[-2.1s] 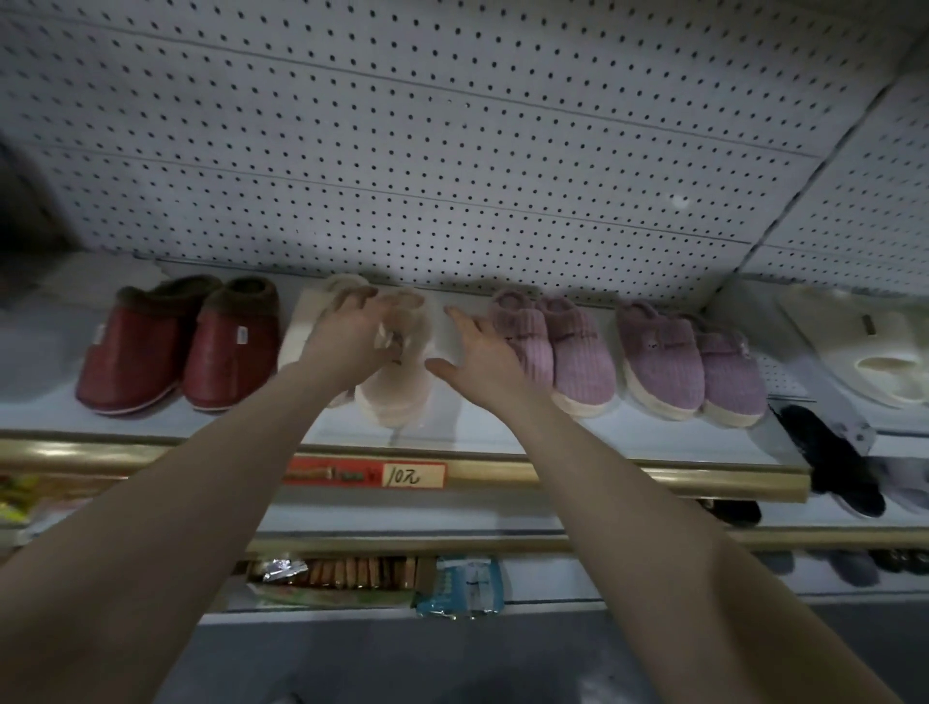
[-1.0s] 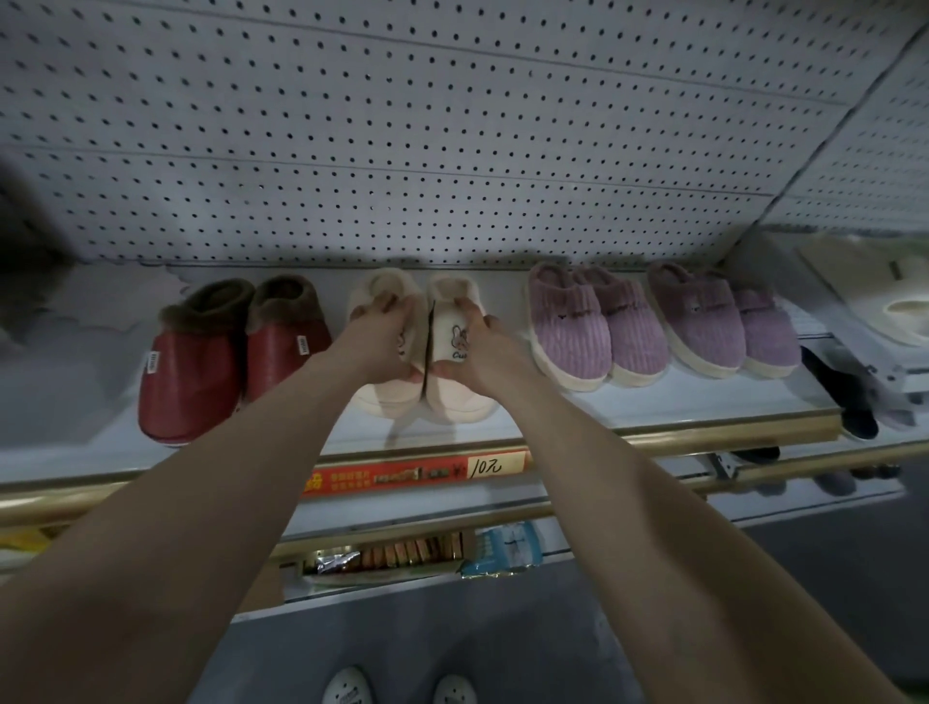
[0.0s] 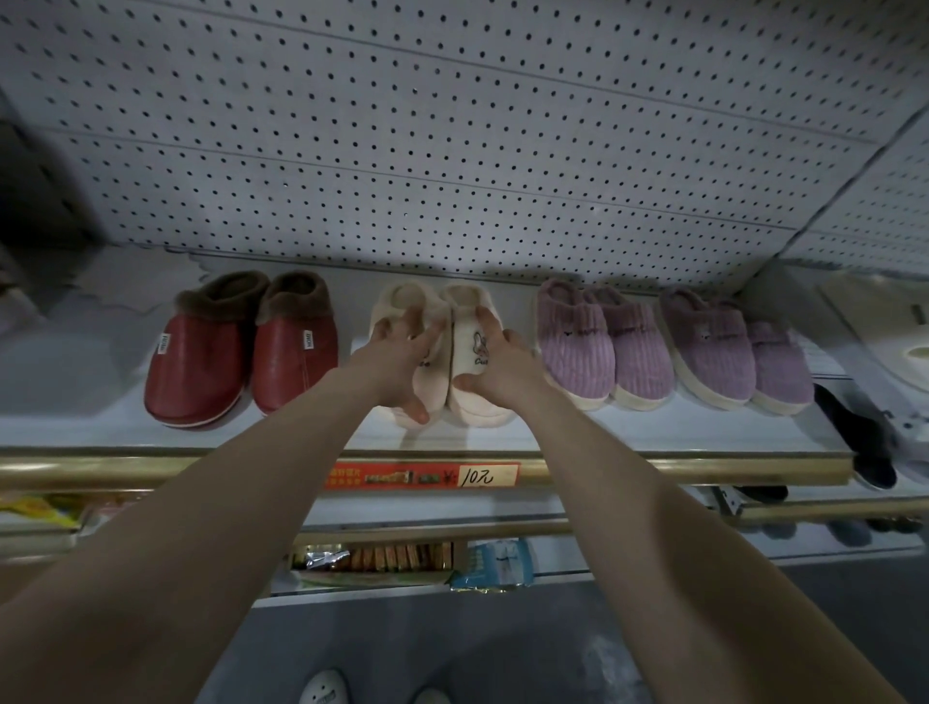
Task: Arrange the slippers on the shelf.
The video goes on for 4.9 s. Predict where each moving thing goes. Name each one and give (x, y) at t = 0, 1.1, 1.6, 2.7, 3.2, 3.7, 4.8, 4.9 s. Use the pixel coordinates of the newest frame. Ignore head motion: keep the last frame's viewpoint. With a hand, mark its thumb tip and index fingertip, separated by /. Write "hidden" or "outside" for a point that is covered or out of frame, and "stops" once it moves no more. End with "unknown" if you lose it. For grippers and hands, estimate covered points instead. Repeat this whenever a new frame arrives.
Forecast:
cream bunny slipper: (408, 350) (413, 336) (430, 338) stops
red fur-lined slipper: (202, 353) (202, 353) (202, 353) (204, 344) (212, 343) (213, 343) (203, 330) (203, 330)
red fur-lined slipper: (296, 343) (296, 343) (296, 343) (298, 343) (307, 353) (316, 352) (311, 334) (311, 334)
left hand: (425, 422)/(439, 313) (420, 394)/(428, 316) (340, 358)/(353, 284) (209, 411)/(243, 294) (216, 412)/(253, 300) (226, 423)/(261, 305) (310, 388)/(341, 324) (347, 411)/(380, 341)
right hand: (456, 378)/(483, 306) (466, 360)/(478, 309) (378, 345)/(388, 287) (245, 355)/(288, 283) (254, 367)/(298, 299) (259, 379)/(321, 314) (346, 390)/(389, 346) (379, 413)/(421, 363)

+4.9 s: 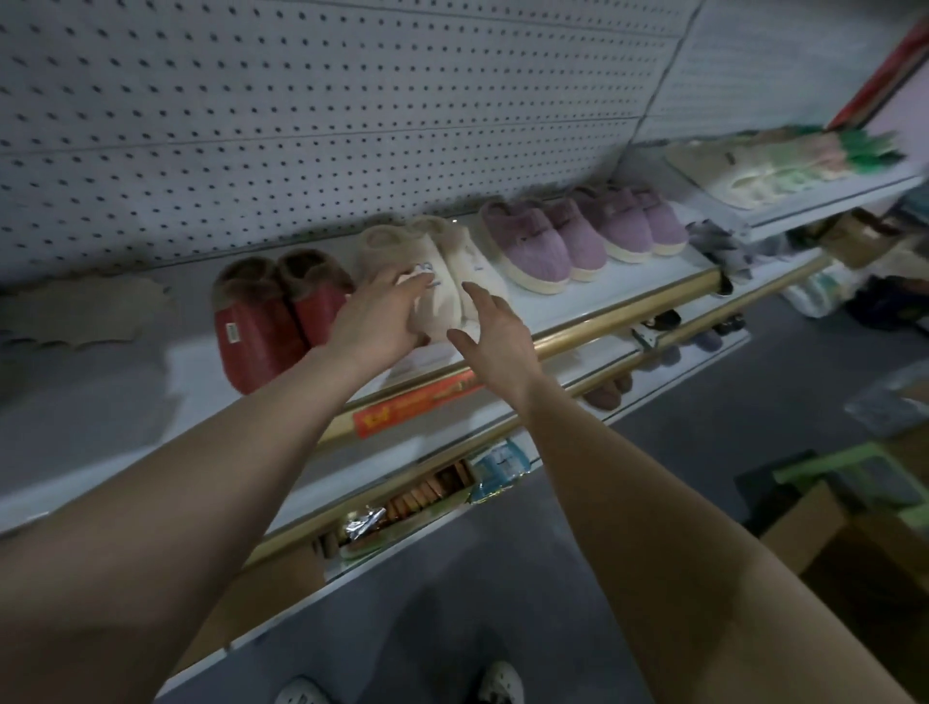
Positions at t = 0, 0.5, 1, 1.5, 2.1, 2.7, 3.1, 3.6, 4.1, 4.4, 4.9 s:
black slide with beige patterned strap: hidden hidden (651, 313) (651, 313) (651, 313) (647, 300) (643, 298) (643, 300) (644, 296) (640, 292) (638, 291)
left hand: (428, 340)/(431, 274) (676, 367)/(686, 319) (798, 370)/(812, 334) (792, 331)/(794, 306) (744, 325)/(730, 295) (687, 317)/(666, 284) (686, 320)/(661, 283) (682, 323)/(659, 281) (679, 319)/(661, 276) (675, 316)/(656, 271) (671, 315)/(653, 271)
right hand: (454, 331)/(468, 282) (703, 373)/(715, 325) (818, 371)/(826, 335) (809, 330)/(810, 306) (763, 311)/(752, 291) (687, 299)/(683, 276) (658, 285)/(656, 260) (669, 298)/(666, 276) (679, 301)/(684, 276) (673, 299)/(676, 276) (669, 297)/(673, 273)

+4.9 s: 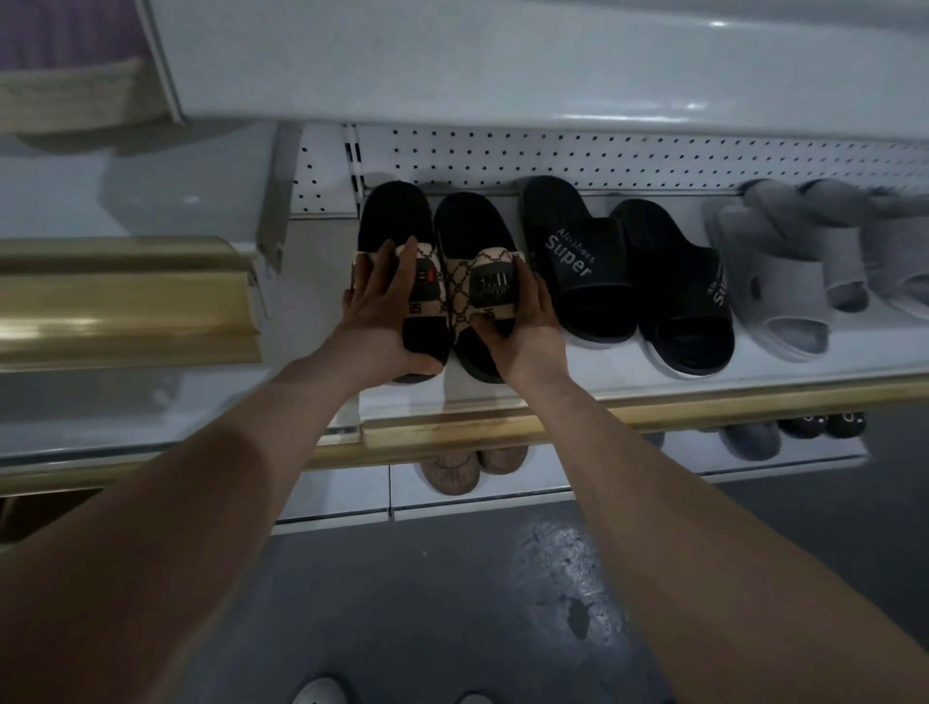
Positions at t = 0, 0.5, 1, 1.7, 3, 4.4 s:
black slide with beige patterned strap: (401, 280) (366, 286) stops
black Super slide: (578, 260) (578, 260) (598, 258) (592, 261) (637, 295) (655, 266)
black Super slide: (678, 287) (678, 287) (689, 282) (685, 287) (697, 288) (710, 273)
left hand: (441, 364)/(411, 236) (457, 341)/(448, 252) (587, 335)/(589, 255) (607, 285)/(594, 204) (658, 374)/(624, 269) (671, 332)/(645, 253)
right hand: (474, 318)/(522, 262) (549, 341)/(570, 286) (694, 338)/(717, 271) (680, 295)/(709, 241) (675, 318)/(713, 267) (747, 320)/(746, 254)

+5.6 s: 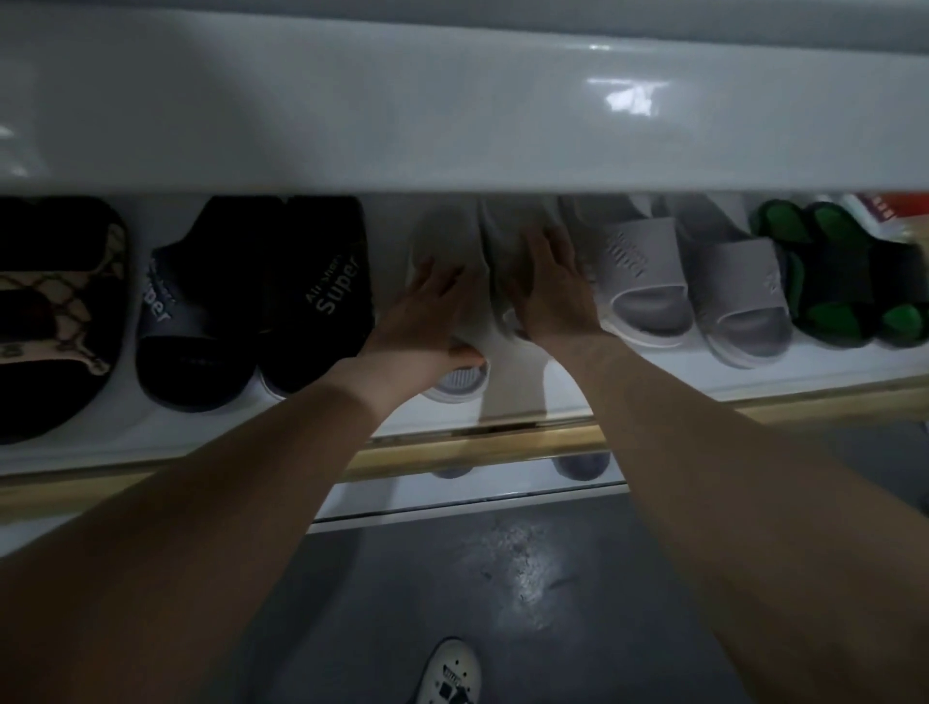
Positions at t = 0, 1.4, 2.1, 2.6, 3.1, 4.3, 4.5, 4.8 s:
plain gray slide: (447, 302) (448, 300) (438, 290) (424, 291) stops
plain gray slide: (528, 269) (529, 297) (519, 286) stops
lilac-gray Super slide: (634, 269) (634, 269) (634, 269) (634, 269) (646, 283) (629, 292) (625, 291) (626, 279)
lilac-gray Super slide: (733, 282) (733, 282) (733, 282) (733, 282) (730, 296) (725, 286) (720, 283) (716, 268)
left hand: (478, 357)/(476, 261) (476, 355)/(470, 265) (470, 345)/(453, 259) (566, 306)/(575, 239) (654, 303)/(640, 249) (673, 316)/(660, 238) (669, 311)/(658, 238) (670, 303)/(667, 230)
right hand: (512, 288)/(531, 227) (510, 330)/(532, 283) (498, 335)/(524, 270) (648, 316)/(678, 258) (736, 271)/(756, 238) (718, 303)/(750, 244) (718, 306)/(755, 245) (715, 298)/(748, 239)

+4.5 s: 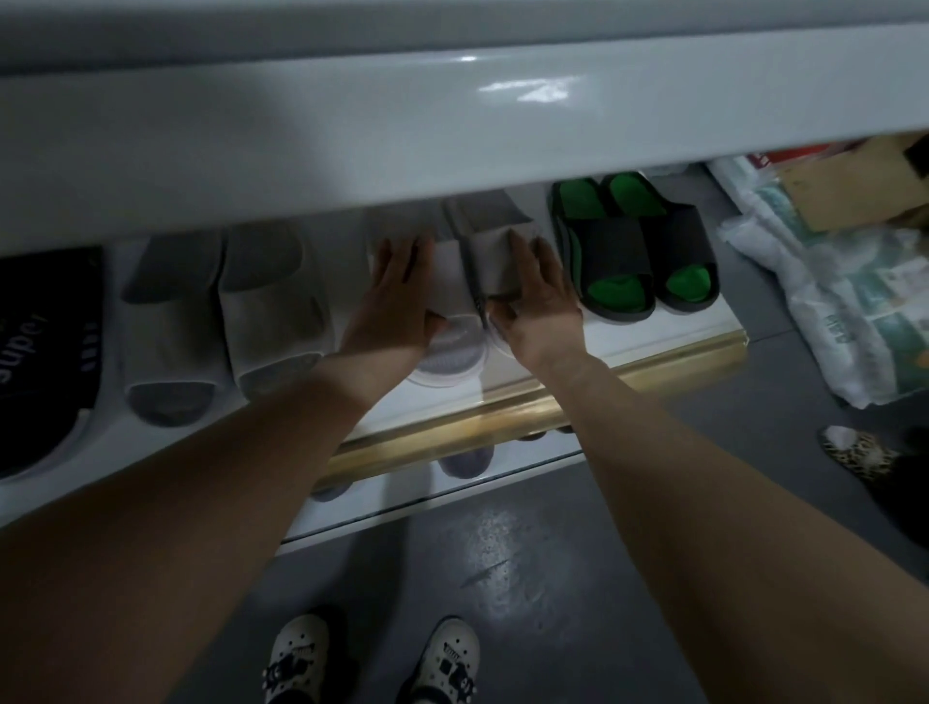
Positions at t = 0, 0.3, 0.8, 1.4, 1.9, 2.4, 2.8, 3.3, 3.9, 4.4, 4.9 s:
lilac-gray Super slide: (427, 292) (429, 279) (428, 274) (402, 268) (402, 268) (402, 268) (402, 268) (402, 268) hidden hidden hidden
lilac-gray Super slide: (507, 273) (503, 257) (500, 255) (503, 251) (503, 251) (503, 251) (503, 251) (503, 251) hidden hidden hidden
black cat-face slipper: (531, 425) (531, 425) (531, 425) (531, 425) (531, 425) (531, 425) (531, 425) (531, 425) (522, 400) stops
black cat-face slipper: (573, 418) (573, 418) (573, 418) (573, 418) (573, 418) (573, 418) (573, 418) (573, 418) (560, 391) stops
left hand: (443, 313)/(416, 238) (445, 303)/(424, 228) (445, 299)/(427, 222) (555, 289)/(558, 210) (601, 315)/(615, 252) (659, 337)/(676, 273) (682, 460)/(714, 409) (555, 475)/(571, 438) (544, 424)/(543, 377) (525, 441)/(531, 389) (524, 433)/(533, 386)
right hand: (492, 300)/(517, 232) (492, 291)/(514, 225) (491, 287)/(510, 220) (631, 285)/(647, 223) (668, 308)/(695, 262) (716, 328)/(746, 286) (706, 462)/(743, 417) (602, 482)/(624, 443) (568, 412)/(588, 390) (557, 428)/(577, 406) (560, 422)/(577, 401)

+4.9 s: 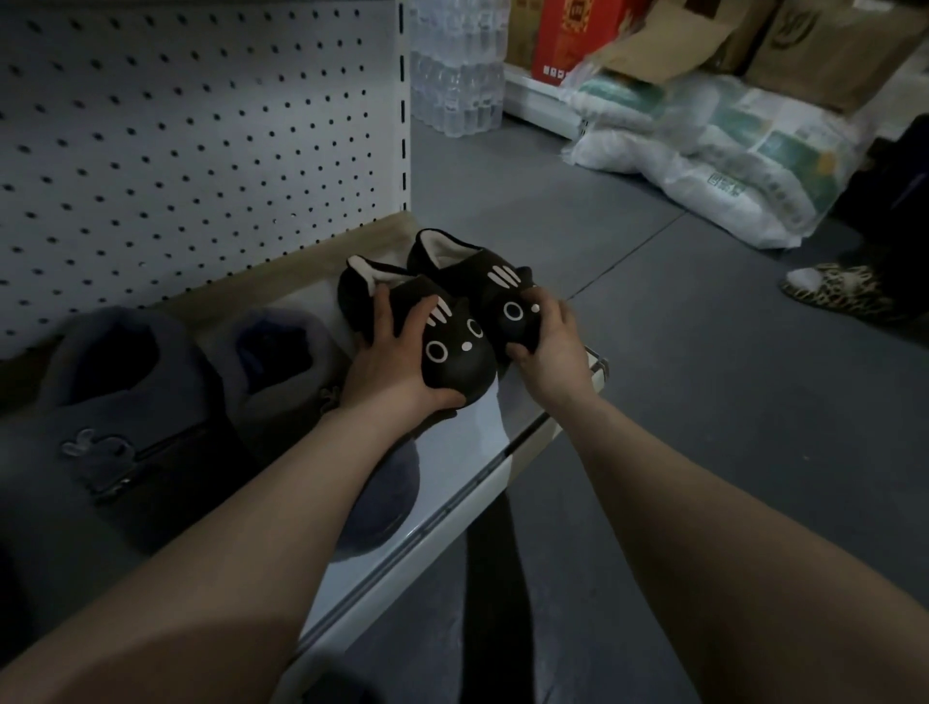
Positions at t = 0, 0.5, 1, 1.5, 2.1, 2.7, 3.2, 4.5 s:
purple-gray plush slipper: (123, 443) (123, 443) (117, 451) (146, 492) (142, 485) (161, 452) (193, 440) (193, 440)
purple-gray plush slipper: (312, 414) (312, 414) (272, 445) (287, 435) (285, 426) (293, 384) (337, 362) (337, 362)
left hand: (457, 397)/(433, 295) (314, 351)/(288, 272) (228, 461)/(187, 390) (245, 529)/(212, 459) (284, 595)/(198, 453) (265, 565)/(188, 438) (52, 563)/outside outside
right hand: (512, 349)/(522, 296) (383, 309)/(375, 270) (253, 429)/(291, 353) (256, 427)/(299, 341) (306, 469)/(350, 396) (282, 427)/(321, 361) (108, 410)/(145, 342) outside

